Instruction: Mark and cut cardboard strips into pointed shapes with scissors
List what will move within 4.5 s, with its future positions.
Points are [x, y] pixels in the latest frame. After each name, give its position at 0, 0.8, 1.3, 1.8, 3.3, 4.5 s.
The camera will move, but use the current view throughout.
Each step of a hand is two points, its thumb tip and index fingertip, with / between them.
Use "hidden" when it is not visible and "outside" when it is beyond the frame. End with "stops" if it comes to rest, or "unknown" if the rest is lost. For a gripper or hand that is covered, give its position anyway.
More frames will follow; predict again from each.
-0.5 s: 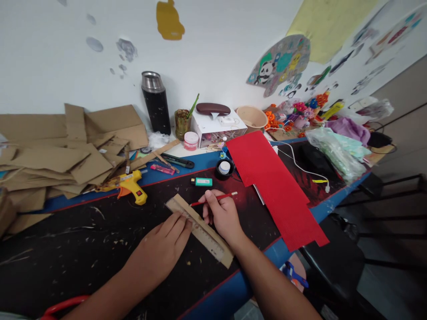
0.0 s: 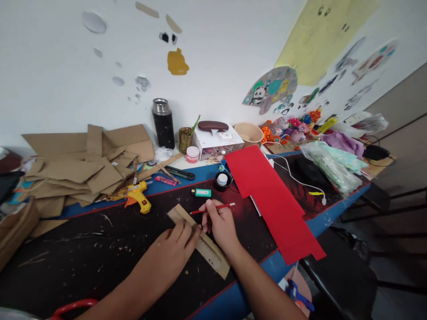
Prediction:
clear ruler: [195, 240] [187, 238] [187, 238] [176, 252] [176, 276] [185, 277]
cardboard strip: [201, 240] [189, 238] [188, 239] [178, 252] [176, 253] [180, 251]
left hand: [180, 243]/[199, 228] [180, 239]/[195, 228] [191, 263]/[201, 250] [165, 272]/[192, 262] [175, 305]/[195, 291] outside/[201, 306]

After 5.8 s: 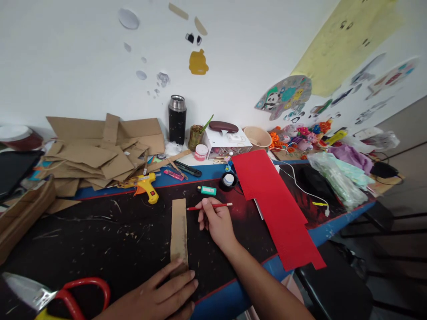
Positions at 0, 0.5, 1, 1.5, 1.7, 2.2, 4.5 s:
red pencil: [209, 207] [197, 199] [200, 202] [211, 201] [212, 199] [208, 199] [207, 202]
clear ruler: [181, 271] [181, 272] [172, 261] [170, 269] [170, 268] [170, 263] [169, 264]
left hand: [178, 311]/[198, 304] [176, 278]/[186, 259] [171, 279]/[177, 252] [176, 283]/[184, 252] stops
right hand: [202, 196]/[196, 209] [186, 197]/[179, 196] [190, 197]/[184, 199] [206, 189]/[197, 202] [207, 186]/[199, 201] [202, 189]/[195, 198] [198, 189]/[194, 200]

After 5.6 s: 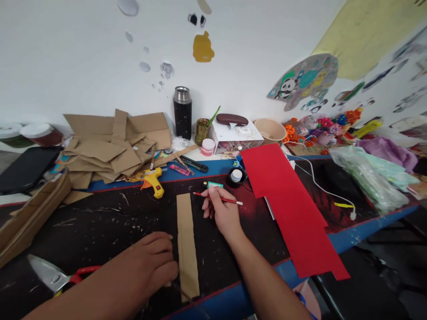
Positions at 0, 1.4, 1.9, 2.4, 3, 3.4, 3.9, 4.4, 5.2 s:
red pencil: [218, 198] [237, 191] [235, 191] [229, 193] [245, 201] [246, 203] [243, 212] [217, 219] [218, 214]
clear ruler: [165, 262] [187, 191] [189, 192] [184, 197] [203, 204] [205, 203] [203, 201] [207, 202] [208, 199]
left hand: [173, 265]/[171, 282] [187, 263]/[204, 243] [174, 261]/[185, 245] [175, 281]/[189, 263] [193, 242]/[197, 222] [197, 239]/[200, 217] [195, 239]/[200, 218] [193, 237]/[200, 216] [191, 236]/[195, 209]
right hand: [209, 184]/[202, 196] [224, 180]/[223, 185] [221, 180]/[221, 185] [216, 183]/[217, 188] [231, 191]/[231, 194] [236, 193]/[233, 193] [232, 200]/[224, 196] [208, 213]/[200, 206] [209, 210]/[200, 199]

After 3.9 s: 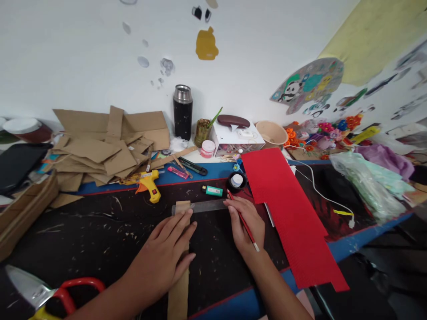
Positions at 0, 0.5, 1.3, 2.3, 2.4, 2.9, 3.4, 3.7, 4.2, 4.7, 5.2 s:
red pencil: [243, 220] [215, 226] [217, 221] [217, 220] [217, 220] [218, 220] [208, 201] [210, 193] [207, 195] stops
left hand: [191, 247]/[197, 225] [190, 245]/[198, 223] [187, 244]/[192, 216] stops
right hand: [231, 207]/[223, 203] [206, 220]/[198, 212] [207, 216]/[198, 206] [207, 214]/[198, 205] [207, 214]/[199, 205] [209, 214]/[199, 205] [194, 193]/[185, 207] [195, 183]/[192, 199] [192, 188]/[189, 202] stops

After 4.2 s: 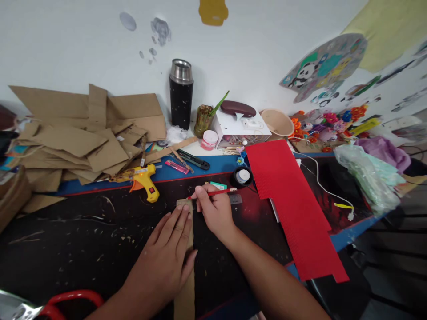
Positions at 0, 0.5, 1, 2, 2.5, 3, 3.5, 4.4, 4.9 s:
red pencil: [212, 194] [211, 195] [211, 194] [211, 194] [210, 195] [210, 196] [210, 196] [212, 226] [211, 232]
clear ruler: [209, 202] [209, 202] [209, 202] [209, 201] [209, 202] [210, 202] [210, 202] [218, 213] [220, 220]
left hand: [193, 244]/[194, 216] [192, 245]/[197, 214] [194, 245]/[196, 215] [192, 244]/[196, 214] [191, 244]/[197, 215] [190, 244]/[196, 216] [191, 244]/[195, 215] [188, 244]/[199, 226] [161, 228]/[178, 212]
right hand: [196, 186]/[192, 201] [194, 187]/[190, 201] [193, 186]/[190, 202] [193, 187]/[189, 202] [195, 187]/[191, 202] [193, 189]/[190, 202] [194, 189]/[190, 202] [200, 223]/[195, 213] [205, 227]/[199, 219]

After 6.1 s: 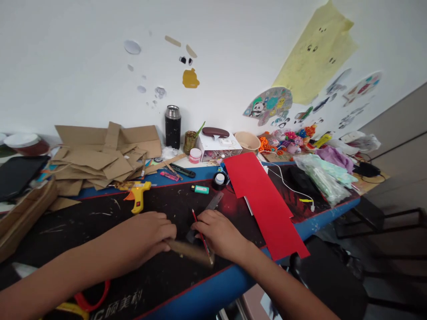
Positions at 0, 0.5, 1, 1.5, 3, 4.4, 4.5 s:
red pencil: [202, 236] [201, 236] [216, 223] [215, 226] [204, 237] [207, 217] [208, 215]
clear ruler: [205, 216] [206, 216] [206, 215] [206, 218] [187, 237] [175, 240] [173, 246]
cardboard strip: [175, 246] [163, 250] [164, 250] [165, 250] [163, 248] [174, 250] [175, 250]
left hand: [168, 240]/[168, 247] [168, 232]/[169, 210] [198, 238]/[195, 226] [195, 231]/[194, 223] [158, 243]/[157, 234] [151, 225]/[174, 220] [156, 223]/[177, 219]
right hand: [197, 231]/[191, 230] [194, 233]/[189, 228] [204, 215]/[199, 216] [202, 215]/[196, 218] [190, 230]/[186, 232] [192, 211]/[188, 214] [194, 208]/[191, 211]

